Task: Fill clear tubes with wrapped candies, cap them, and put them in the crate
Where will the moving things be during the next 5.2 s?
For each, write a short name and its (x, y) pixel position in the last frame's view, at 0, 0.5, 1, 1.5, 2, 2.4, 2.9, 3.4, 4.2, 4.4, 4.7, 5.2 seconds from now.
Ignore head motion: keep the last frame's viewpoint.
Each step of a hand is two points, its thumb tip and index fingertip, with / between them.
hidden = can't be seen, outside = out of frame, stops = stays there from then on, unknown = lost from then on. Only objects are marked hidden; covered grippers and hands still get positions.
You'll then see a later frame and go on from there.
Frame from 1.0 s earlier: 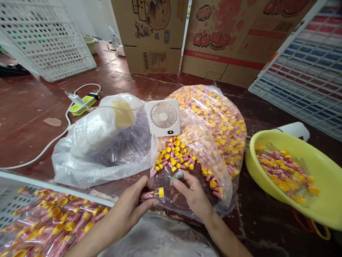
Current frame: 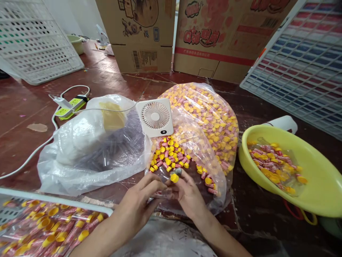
pink candy with yellow cap: (173, 178) (222, 168) hidden hidden hidden hidden hidden hidden hidden hidden hidden hidden
clear plastic tube: (160, 193) (148, 188) (155, 190) (159, 190) (159, 190) (157, 191) (141, 189) (140, 190) (138, 190) (140, 188) (134, 187) (134, 189)
pink candy with yellow cap: hidden hidden hidden (171, 182) (163, 183) (158, 184) (146, 185) (107, 155) (141, 184) (143, 182) (135, 181) (111, 163)
yellow-capped candy tube: hidden hidden hidden hidden hidden hidden hidden hidden (154, 180) (154, 178) (144, 178) (114, 161)
left hand: (162, 195)/(168, 194) (151, 192)/(151, 188) (156, 193)/(159, 183) (163, 194)/(164, 189) (166, 188)/(165, 185) (162, 189)/(160, 185) (148, 190)/(148, 179) (104, 157)/(104, 157) (155, 189)/(156, 186) (156, 185)/(158, 184) (150, 186)/(150, 181) (109, 162)/(114, 164)
right hand: (176, 176)/(175, 174) (220, 168)/(220, 164) (250, 157)/(252, 154) (177, 182)/(180, 185) (155, 206)/(160, 181) (167, 192)/(171, 169) (177, 171)/(174, 168) (173, 174)/(177, 173) (153, 190)/(153, 174) (145, 199)/(153, 175) (150, 199)/(154, 170) (170, 170)/(170, 171)

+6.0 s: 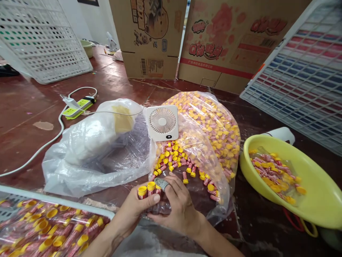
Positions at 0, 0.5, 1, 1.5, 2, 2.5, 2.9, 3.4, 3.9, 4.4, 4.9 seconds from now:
yellow-capped candy tube: hidden hidden hidden (189, 174) (161, 187) (144, 170) (137, 161) (129, 151) (155, 195) (158, 190) (136, 152)
yellow-capped candy tube: hidden hidden hidden hidden hidden hidden hidden hidden (172, 190) (169, 188) (139, 148)
right hand: (146, 215)/(154, 187) (210, 186)/(209, 178) (186, 171)/(178, 164) (187, 174)/(187, 174) (160, 197)/(160, 187) (167, 202)/(176, 170) (183, 191)/(183, 190) (180, 196)/(178, 196) (177, 191)/(176, 185) (159, 212)/(167, 184) (176, 201)/(175, 197)

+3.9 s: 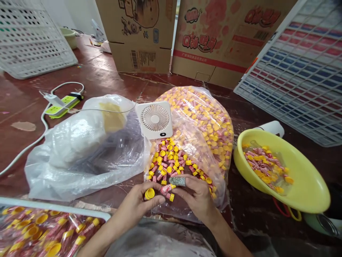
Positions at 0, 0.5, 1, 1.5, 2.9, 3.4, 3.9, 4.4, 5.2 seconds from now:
yellow-capped candy tube: (150, 194) (152, 189) (130, 151) (128, 174) hidden hidden hidden hidden hidden
yellow-capped candy tube: (167, 188) (164, 187) (132, 146) (140, 168) hidden hidden hidden hidden hidden
yellow-capped candy tube: hidden hidden hidden hidden hidden (162, 173) (151, 182) (127, 164) (145, 182)
left hand: (166, 197)/(165, 196) (171, 192)/(170, 192) (130, 151)/(127, 151) (143, 173)/(141, 175) unknown
right hand: (172, 189)/(171, 183) (154, 211)/(162, 183) (173, 197)/(171, 194) (177, 172)/(178, 166) (167, 189)/(159, 186) (169, 175)/(170, 170) (142, 208)/(147, 179) (168, 189)/(166, 187) (146, 202)/(152, 176)

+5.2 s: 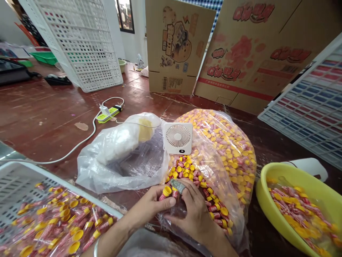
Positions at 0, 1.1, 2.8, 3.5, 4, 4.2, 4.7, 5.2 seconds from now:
yellow-capped candy tube: (166, 192) (160, 197) hidden hidden hidden hidden hidden hidden
yellow-capped candy tube: (175, 193) (169, 196) hidden hidden hidden hidden hidden hidden
clear plastic tube: hidden hidden hidden (139, 168) (176, 203) (177, 208) (164, 186) (164, 190)
pink candy with yellow cap: hidden hidden hidden hidden (189, 196) (180, 199) (167, 181) (150, 158)
left hand: (178, 202)/(178, 201) (174, 206)/(171, 205) (68, 186)/(69, 183) (147, 172)/(143, 170) (178, 210)/(181, 200) (183, 211)/(184, 205) (172, 186)/(173, 183) (154, 161)/(153, 160)
right hand: (164, 212)/(173, 188) (191, 196)/(192, 192) unknown

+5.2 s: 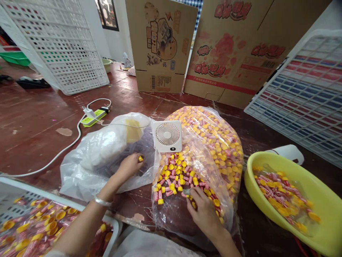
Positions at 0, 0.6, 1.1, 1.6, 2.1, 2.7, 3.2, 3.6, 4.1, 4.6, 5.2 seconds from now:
pink candy with yellow cap: (141, 158) (156, 191) (161, 188) (153, 171) (148, 161) (139, 176) (163, 214) (160, 191) (144, 155) (130, 159) (150, 184)
yellow-capped candy tube: hidden (171, 190) (168, 188) (164, 192) (156, 183) (147, 172) (169, 205) (167, 188) (146, 151) (136, 157) (155, 181)
yellow-capped candy tube: hidden hidden hidden hidden hidden (183, 192) (174, 188) (174, 190) (151, 154) (140, 154) (160, 178)
yellow-capped candy tube: hidden hidden hidden hidden hidden hidden hidden hidden hidden (147, 157) (168, 186)
left hand: (146, 161)/(145, 161) (171, 197)/(171, 198) (177, 193)/(177, 187) (177, 205)/(176, 194) (149, 161)/(149, 159) (155, 177)/(155, 175) (172, 205)/(179, 196) (178, 197)/(177, 187) (152, 161)/(151, 155) (148, 161)/(146, 158) (169, 183)/(170, 177)
right hand: (190, 196)/(187, 197) (168, 204)/(170, 185) (160, 217)/(165, 185) (159, 213)/(161, 189) (195, 195)/(194, 194) (185, 192)/(186, 189) (176, 212)/(173, 184) (162, 205)/(177, 184) (181, 194)/(185, 182) (183, 188)/(179, 190) (175, 196)/(172, 191)

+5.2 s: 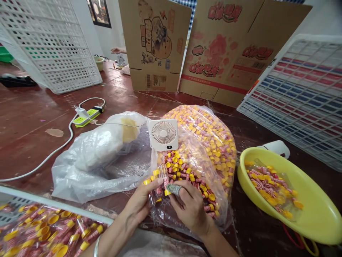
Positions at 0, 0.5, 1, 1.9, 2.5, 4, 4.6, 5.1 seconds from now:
pink candy with yellow cap: (147, 182) (150, 191) (85, 238) hidden hidden hidden hidden hidden
yellow-capped candy tube: (152, 178) (157, 188) (97, 226) hidden hidden hidden hidden hidden
yellow-capped candy tube: (157, 176) (161, 185) (106, 221) hidden hidden hidden hidden hidden
yellow-capped candy tube: (166, 183) (169, 192) (113, 234) (80, 241) (146, 210) (184, 198) hidden hidden
left hand: (166, 180)/(167, 174) (169, 192)/(171, 181) (112, 234)/(110, 224) (50, 249)/(49, 239) (151, 215)/(154, 202) (174, 205)/(167, 204) (276, 174)/(281, 178) (180, 169)/(180, 160)
right hand: (172, 192)/(169, 187) (170, 197)/(167, 179) (114, 222)/(118, 214) (85, 240)/(94, 222) (151, 214)/(151, 211) (197, 191)/(199, 194) (278, 181)/(274, 173) (198, 199)/(193, 197)

